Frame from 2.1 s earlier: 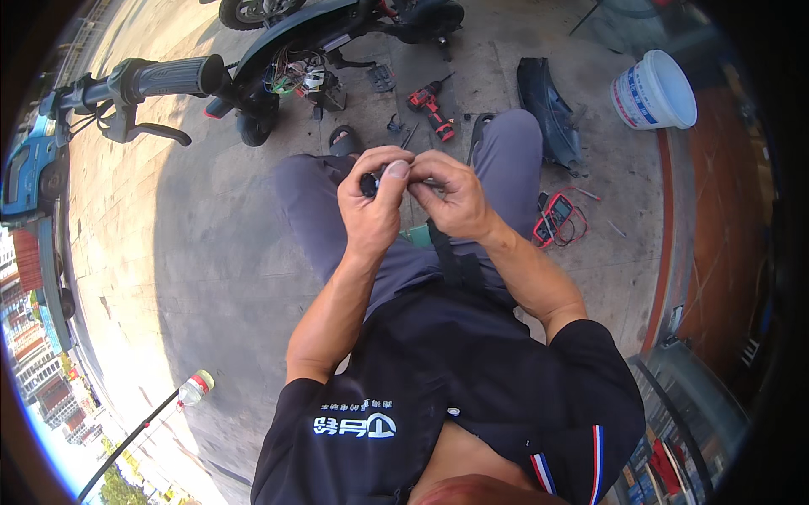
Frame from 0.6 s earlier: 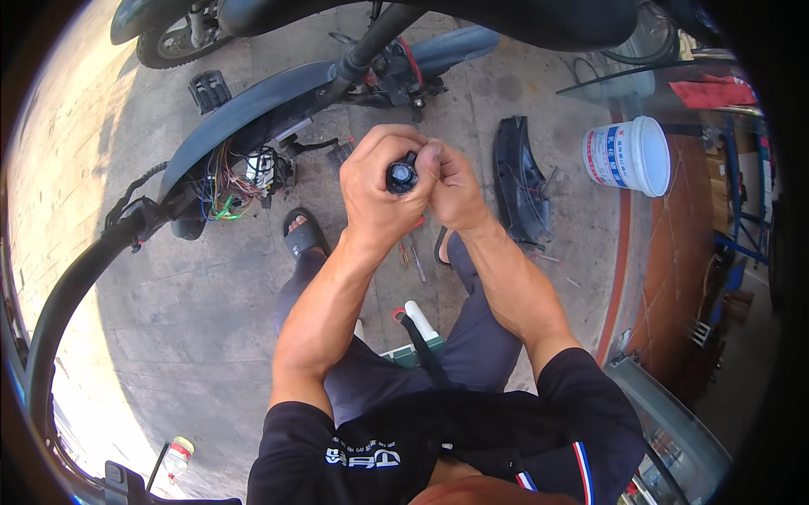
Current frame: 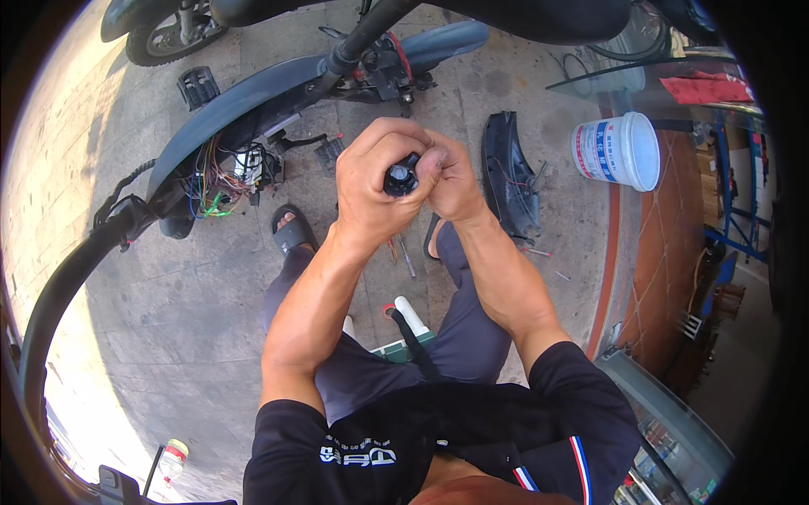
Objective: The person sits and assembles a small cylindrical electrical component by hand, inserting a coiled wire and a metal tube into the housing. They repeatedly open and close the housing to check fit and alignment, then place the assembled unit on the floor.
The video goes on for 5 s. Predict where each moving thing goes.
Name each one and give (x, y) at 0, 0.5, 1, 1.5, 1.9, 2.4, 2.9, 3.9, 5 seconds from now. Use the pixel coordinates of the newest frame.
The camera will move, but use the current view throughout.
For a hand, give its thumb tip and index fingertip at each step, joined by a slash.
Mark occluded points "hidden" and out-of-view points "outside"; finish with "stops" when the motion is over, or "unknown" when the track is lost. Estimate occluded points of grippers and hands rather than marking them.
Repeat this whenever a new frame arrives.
black cylindrical lock housing: (401, 177) (410, 188) (402, 181) (402, 183) (408, 187) (397, 182) (395, 179) (356, 156) (359, 160)
left hand: (442, 159)/(424, 154) (451, 167)/(436, 162) (442, 159)/(427, 156) (440, 163)/(424, 158) (444, 163)/(433, 160) (438, 158)/(424, 157) (439, 158)/(427, 157) (388, 126)/(379, 127) (397, 133)/(383, 130)
right hand: (405, 166)/(395, 151) (420, 181)/(402, 143) (412, 172)/(394, 141) (413, 171)/(392, 142) (420, 182)/(404, 128) (405, 174)/(392, 141) (405, 171)/(401, 153) (647, 426)/(650, 429) (619, 446)/(641, 436)

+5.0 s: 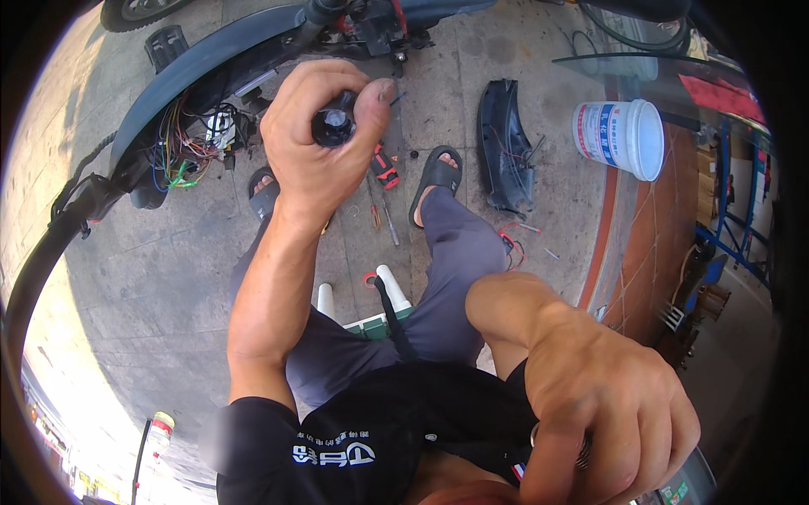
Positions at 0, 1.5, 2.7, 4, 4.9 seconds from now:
black cylindrical lock housing: (334, 124) (308, 109) (345, 139) (355, 157) (370, 159)
left hand: (384, 92)/(365, 87) (376, 82)/(373, 90) (420, 122)/(400, 115) (434, 172)/(417, 122) (434, 157)/(419, 123)
right hand: (608, 497)/(631, 483) (367, 110)/(359, 102) (373, 133)/(378, 119) (388, 159)/(363, 123) (387, 155)/(371, 116)

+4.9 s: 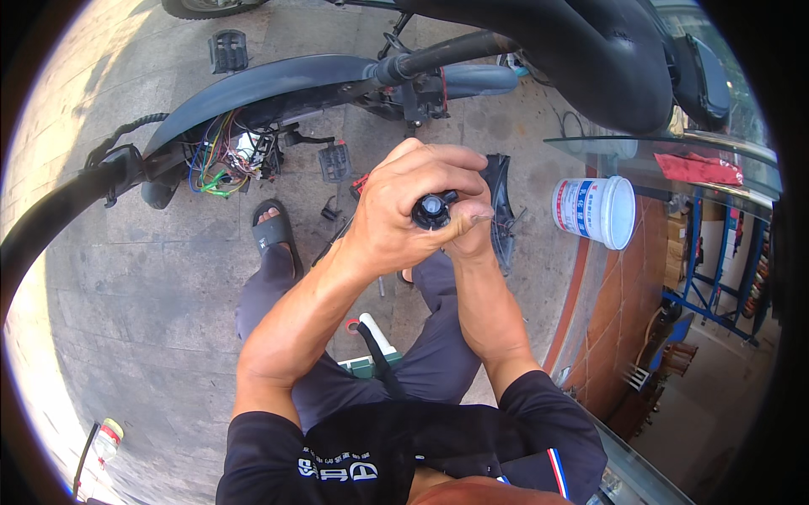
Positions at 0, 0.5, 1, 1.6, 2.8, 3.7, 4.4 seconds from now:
black cylindrical lock housing: (432, 210) (420, 208) (416, 205) (417, 207) (409, 209) (412, 214) (417, 215)
left hand: (479, 216)/(474, 190) (471, 212)/(464, 192) (466, 203)/(456, 183) (469, 208)/(456, 192) (456, 209)/(448, 197) (462, 213)/(448, 198) (467, 223)/(452, 199)
right hand: (443, 209)/(427, 176) (426, 207)/(427, 191) (423, 202)/(418, 177) (422, 204)/(421, 191) (413, 213)/(417, 198) (414, 213)/(419, 199) (420, 221)/(420, 193)

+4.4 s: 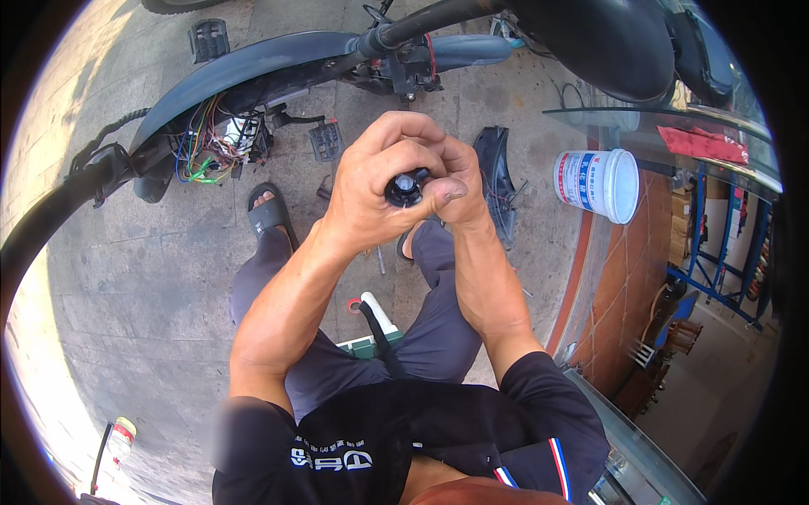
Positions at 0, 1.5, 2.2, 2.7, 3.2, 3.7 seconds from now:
black cylindrical lock housing: (404, 188) (396, 168) (397, 165) (397, 160) (348, 129) (336, 130)
left hand: (459, 195)/(441, 170) (446, 166)/(426, 139) (445, 163)/(421, 131) (437, 154)/(418, 123) (308, 92)/(391, 94) (300, 89)/(385, 105)
right hand: (408, 194)/(407, 166) (409, 163)/(391, 148) (393, 160)/(392, 137) (398, 152)/(396, 135) (418, 129)/(415, 122) (429, 130)/(431, 121)

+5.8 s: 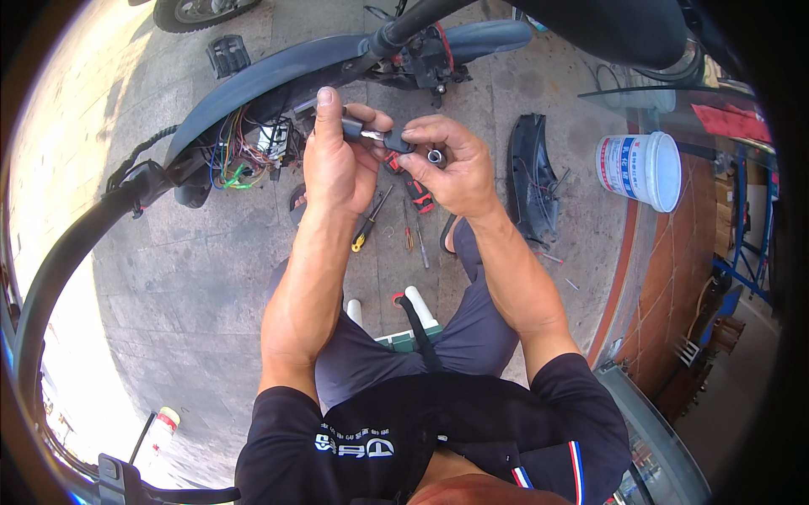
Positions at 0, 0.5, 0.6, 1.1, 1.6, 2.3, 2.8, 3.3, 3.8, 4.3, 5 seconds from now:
black cylindrical lock housing: (350, 130) (384, 154) (384, 155) (409, 174) (408, 175) (411, 172) (407, 170) (413, 168) (375, 157) (378, 164) (370, 157)
metal coil spring with long wire end: (436, 157) (441, 166) (443, 166) hidden hidden hidden hidden hidden (453, 121) (466, 116) (517, 210)
left hand: (320, 93)/(363, 115) (426, 133)/(415, 130) (424, 133)/(414, 130) (449, 160)/(432, 152) (447, 153)/(426, 153) (452, 155)/(431, 147) (447, 153)/(428, 151) (454, 155)/(434, 150) (420, 135)/(396, 136) (423, 140)/(398, 144) (413, 131)/(391, 140)
right hand: (398, 164)/(406, 140) (412, 160)/(406, 136) (413, 157)/(403, 136) (410, 167)/(416, 143) (406, 164)/(414, 147) (411, 163)/(411, 147) (408, 170)/(407, 153) (410, 164)/(408, 146) (449, 125)/(453, 105) (460, 118)/(449, 89) (484, 233)/(519, 177)

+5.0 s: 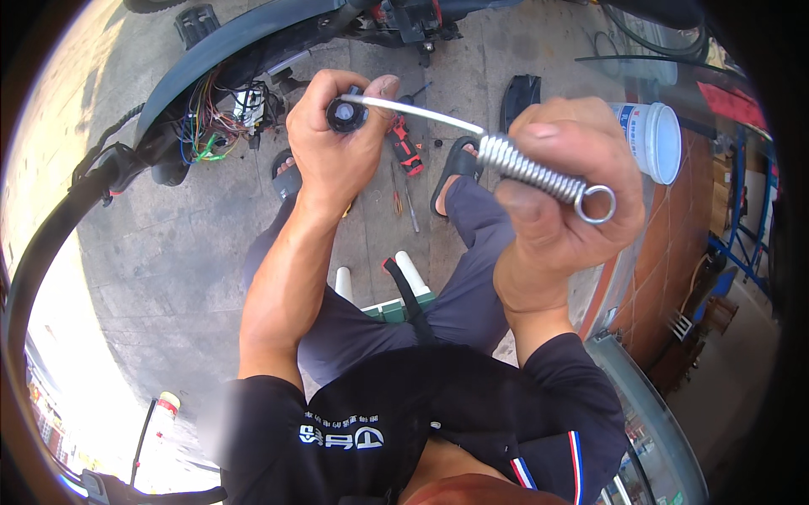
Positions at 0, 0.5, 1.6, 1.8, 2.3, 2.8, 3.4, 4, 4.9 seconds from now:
black cylindrical lock housing: (346, 112) (351, 111) (352, 111) (360, 118) (347, 116) (365, 131) (356, 125) (355, 123) (343, 121)
metal coil spring with long wire end: (525, 167) (435, 147) (432, 119) (444, 110) (400, 143) (452, 185) (484, 144) (436, 152) (419, 155)
left hand: (394, 81)/(370, 93) (400, 88)/(369, 89) (399, 105)/(372, 93) (403, 113)/(380, 99) (387, 84)/(357, 93) (408, 113)/(379, 107) (410, 104)/(378, 102) (401, 116)/(373, 104) (383, 105)/(355, 102)
right hand: (483, 194)/(526, 125) (401, 163)/(409, 124) (402, 128)/(402, 92) (402, 130)/(406, 105) (381, 156)/(397, 143) (392, 175)/(412, 149) (429, 167)/(461, 109) (389, 149)/(398, 118) (374, 153)/(380, 134)

